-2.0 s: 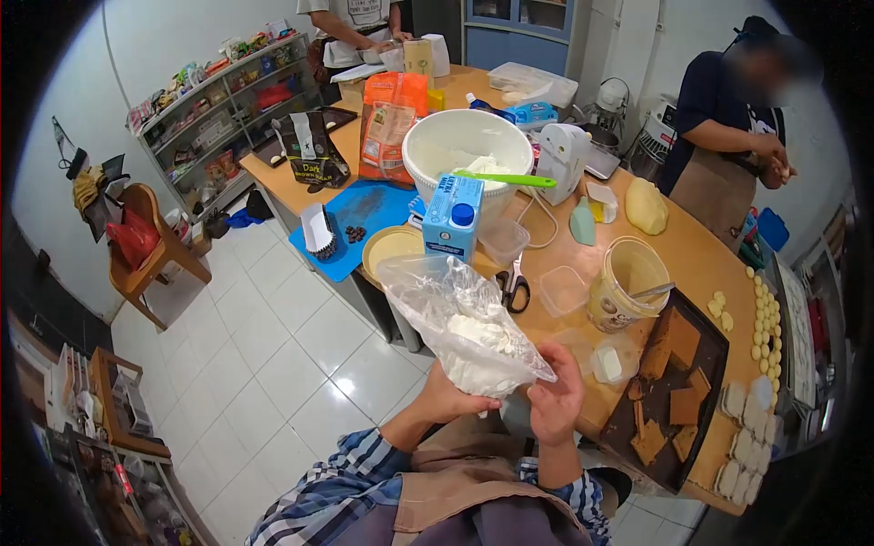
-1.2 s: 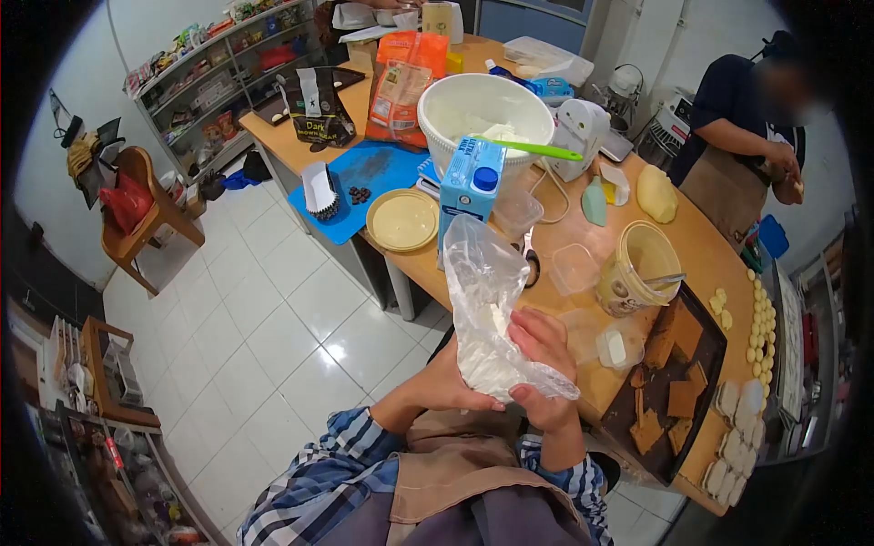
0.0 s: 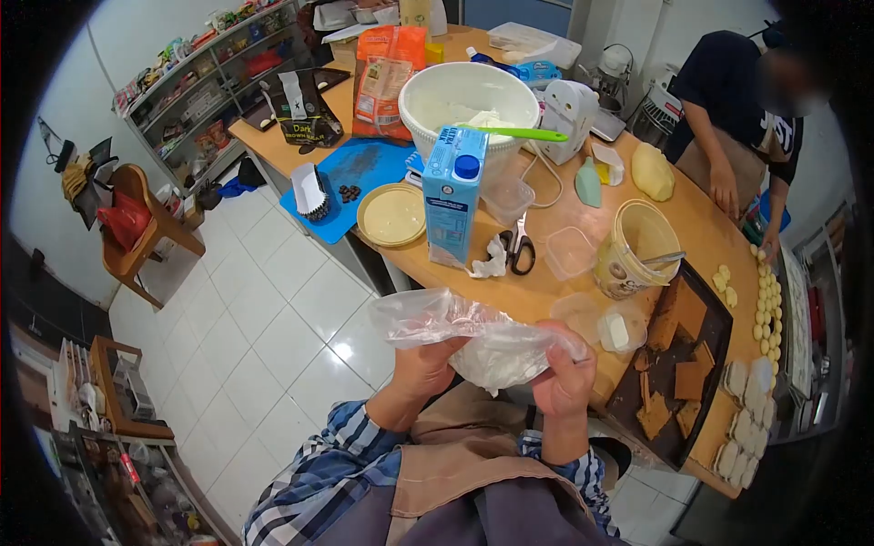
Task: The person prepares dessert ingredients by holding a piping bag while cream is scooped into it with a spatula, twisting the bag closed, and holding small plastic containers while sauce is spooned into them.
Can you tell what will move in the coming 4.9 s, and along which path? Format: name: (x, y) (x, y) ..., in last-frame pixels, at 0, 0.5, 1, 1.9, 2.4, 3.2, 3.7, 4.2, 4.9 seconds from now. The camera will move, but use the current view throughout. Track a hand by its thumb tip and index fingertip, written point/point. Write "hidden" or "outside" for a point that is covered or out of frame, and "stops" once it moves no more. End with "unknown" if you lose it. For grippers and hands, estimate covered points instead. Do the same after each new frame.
clear piping bag of white cream: (494, 348) (503, 352) (506, 348) (489, 340) (493, 335) (496, 339) (442, 314) (466, 336) (448, 339)
left hand: (467, 334)/(463, 304) (491, 336)/(479, 319) (507, 332)/(491, 305) (512, 344)/(520, 316) (491, 318)/(500, 302) (498, 313)/(514, 309) (388, 250)/(408, 285) (452, 286)/(468, 310) (499, 313)/(493, 326)
right hand: (545, 348)/(541, 333) (537, 343)/(536, 335) (532, 338)/(530, 330) (508, 332)/(513, 321) (516, 345)/(521, 330) (525, 346)/(527, 325) (585, 353)/(587, 340) (494, 358)/(516, 308) (466, 343)/(474, 337)

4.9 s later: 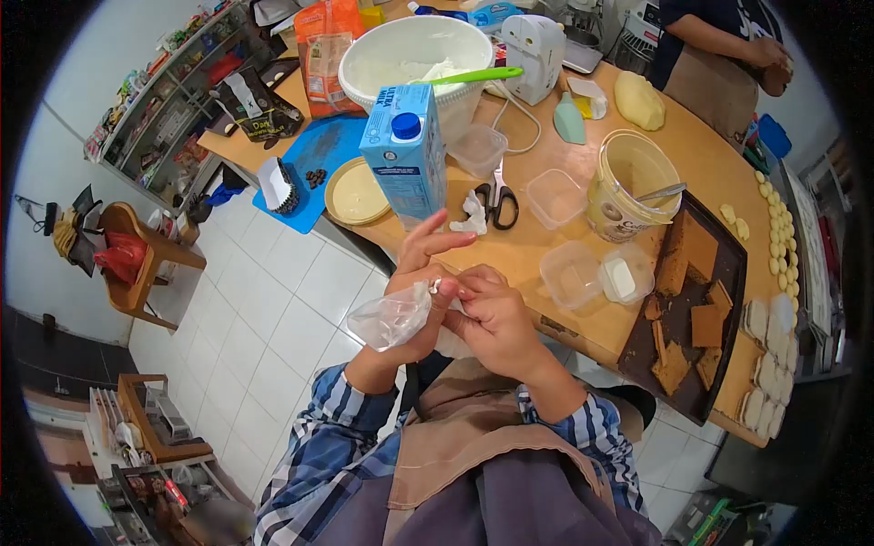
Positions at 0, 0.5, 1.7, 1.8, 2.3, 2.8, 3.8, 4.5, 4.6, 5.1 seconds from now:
clear piping bag of white cream: (417, 319) (460, 340) (470, 299) (471, 303) (429, 253) (469, 297) (478, 246) (486, 316) (485, 320) (502, 291)
left hand: (459, 287)/(464, 299) (455, 268)/(453, 300) (442, 234)/(451, 275) (440, 240)/(451, 280) (475, 227)/(484, 237) (473, 262)/(492, 255) (493, 286)/(490, 288) (462, 293)/(481, 306) (463, 300)/(478, 302) (505, 319)/(517, 310)
right hand: (442, 320)/(450, 311) (447, 317)/(441, 310) (492, 292)/(491, 271) (485, 303)/(486, 274) (456, 296)/(453, 270) (469, 283)/(472, 287) (492, 281)/(500, 273) (478, 312)/(475, 287) (478, 320)/(475, 289) (495, 302)/(496, 284)

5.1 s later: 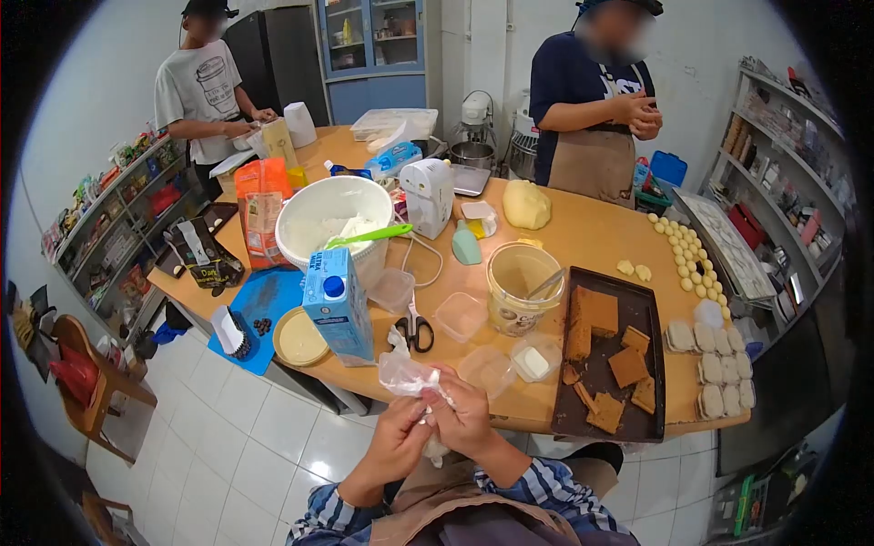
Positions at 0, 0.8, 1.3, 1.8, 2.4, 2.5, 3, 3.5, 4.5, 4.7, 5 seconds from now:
clear piping bag of white cream: (423, 393) (454, 413) (435, 378) (421, 363) (398, 427) (399, 428) (400, 424) (420, 400) (389, 431) (394, 421) (400, 413)
left hand: (431, 413)/(439, 405) (432, 424)/(439, 422) (432, 438)/(438, 400) (425, 397)/(428, 376) (432, 408)/(444, 402) (436, 409)/(442, 409) (429, 386)/(433, 384) (435, 383)/(434, 363) (408, 392)/(427, 391) (409, 391)/(412, 398) (407, 415)/(413, 399)
right hand: (420, 402)/(417, 389) (428, 408)/(436, 404) (416, 385)/(430, 399) (401, 364)/(409, 361) (393, 371)/(409, 373) (397, 368)/(415, 371) (407, 364)/(416, 365) (412, 345)/(425, 353) (391, 357)/(401, 367) (398, 350)/(402, 357) (399, 365)/(409, 377)

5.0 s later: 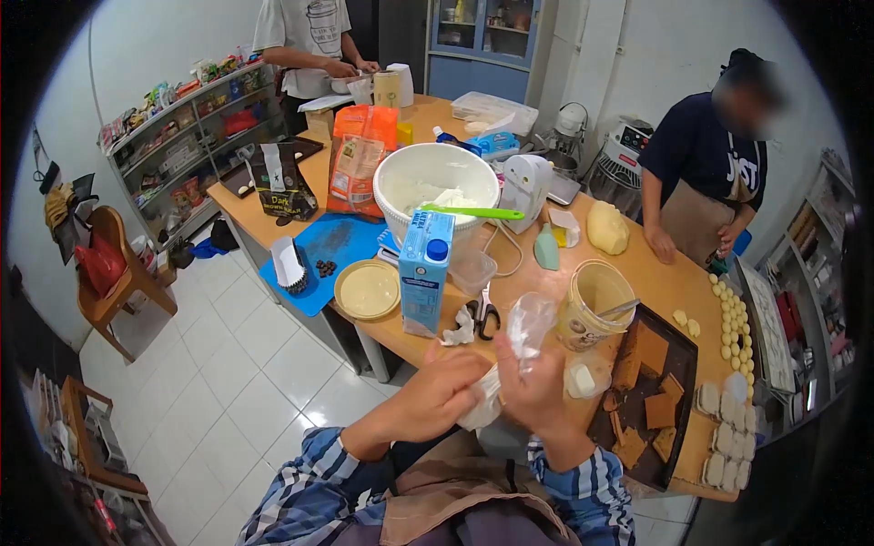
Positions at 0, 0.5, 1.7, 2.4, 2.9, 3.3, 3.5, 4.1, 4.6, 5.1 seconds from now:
clear piping bag of white cream: (489, 394) (446, 397) (335, 395) (449, 379) (460, 342) (472, 325) stops
crumpled white tissue: (460, 329) (460, 329) hidden (540, 409) (598, 441) (599, 427) (578, 425) (596, 419) (574, 411) (582, 407)
left hand: (478, 398)/(487, 383) (440, 416)/(451, 397) (309, 380)/(322, 379) (453, 350)/(457, 349) (483, 310)/(475, 308) (503, 360)/(504, 339) (521, 449)/(524, 439) (563, 426)/(571, 400) (557, 416)/(565, 378) (566, 426)/(579, 404)
right hand: (493, 347)/(497, 361) (432, 408)/(440, 399) (469, 324)/(471, 330) (544, 420)/(544, 408) (595, 448)/(599, 437) (597, 439)/(604, 423) (578, 436)/(578, 429) (594, 434)/(598, 417) (564, 429)/(567, 419) (570, 431)/(581, 403)

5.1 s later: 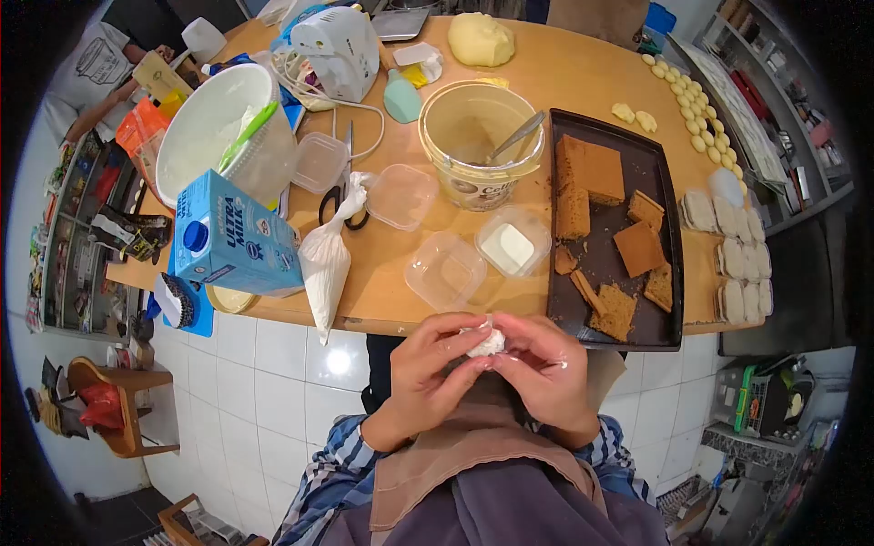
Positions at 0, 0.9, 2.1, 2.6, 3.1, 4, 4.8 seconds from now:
crumpled white tissue: (486, 341) (479, 376) (517, 382) (504, 357) (480, 355) (691, 292) (689, 290)
left hand: (486, 359)/(488, 327) (453, 391)/(477, 381) (497, 392)/(505, 389) (492, 373)/(497, 366) (464, 362)/(473, 348) (406, 342)/(397, 326) (394, 338)/(387, 324)
right hand: (496, 362)/(496, 317) (482, 379)/(519, 277) (642, 369)/(523, 264) (644, 368)/(519, 274) (487, 412)/(479, 312) (695, 301)/(701, 291) (717, 308)/(721, 293)

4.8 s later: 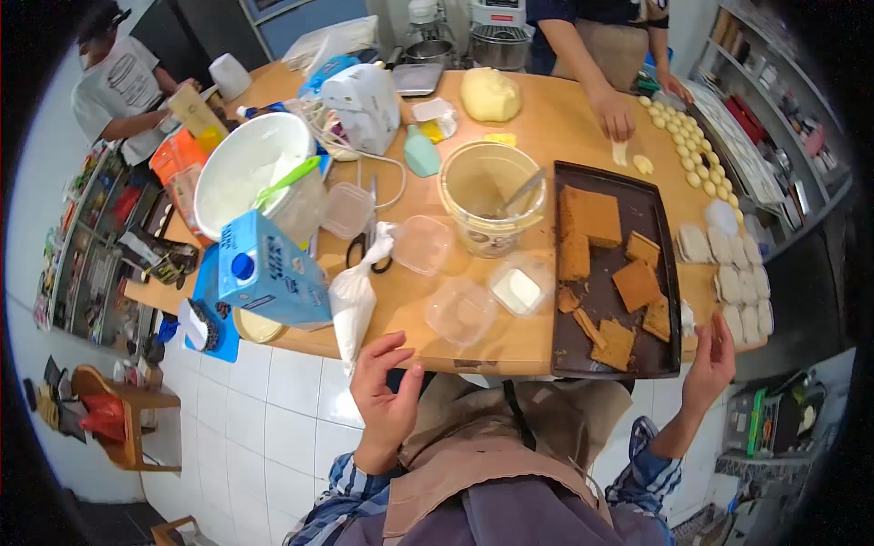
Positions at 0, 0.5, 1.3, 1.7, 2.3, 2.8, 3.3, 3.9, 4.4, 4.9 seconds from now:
metal spoon: (522, 191) (522, 191) (522, 191) (522, 191) (522, 191) (522, 191) (522, 191) (522, 191) (504, 206) (510, 188)
left hand: (416, 366)/(411, 354) (405, 374)/(393, 359) (410, 387)/(400, 373) (395, 387)/(401, 358) (253, 452)/(262, 402) (305, 414)/(337, 389) (289, 422)/(260, 384) (345, 409)/(272, 372) (453, 261)/(420, 230) (462, 198)/(458, 202)
right hand: (708, 330)/(712, 317) (628, 368)/(635, 333) (674, 386)/(684, 367) (575, 400)/(590, 360) (310, 500)/(266, 446) (331, 473)/(301, 440) (361, 454)/(349, 421) (461, 336)/(485, 263) (511, 184)/(512, 186) (541, 187)/(542, 182)

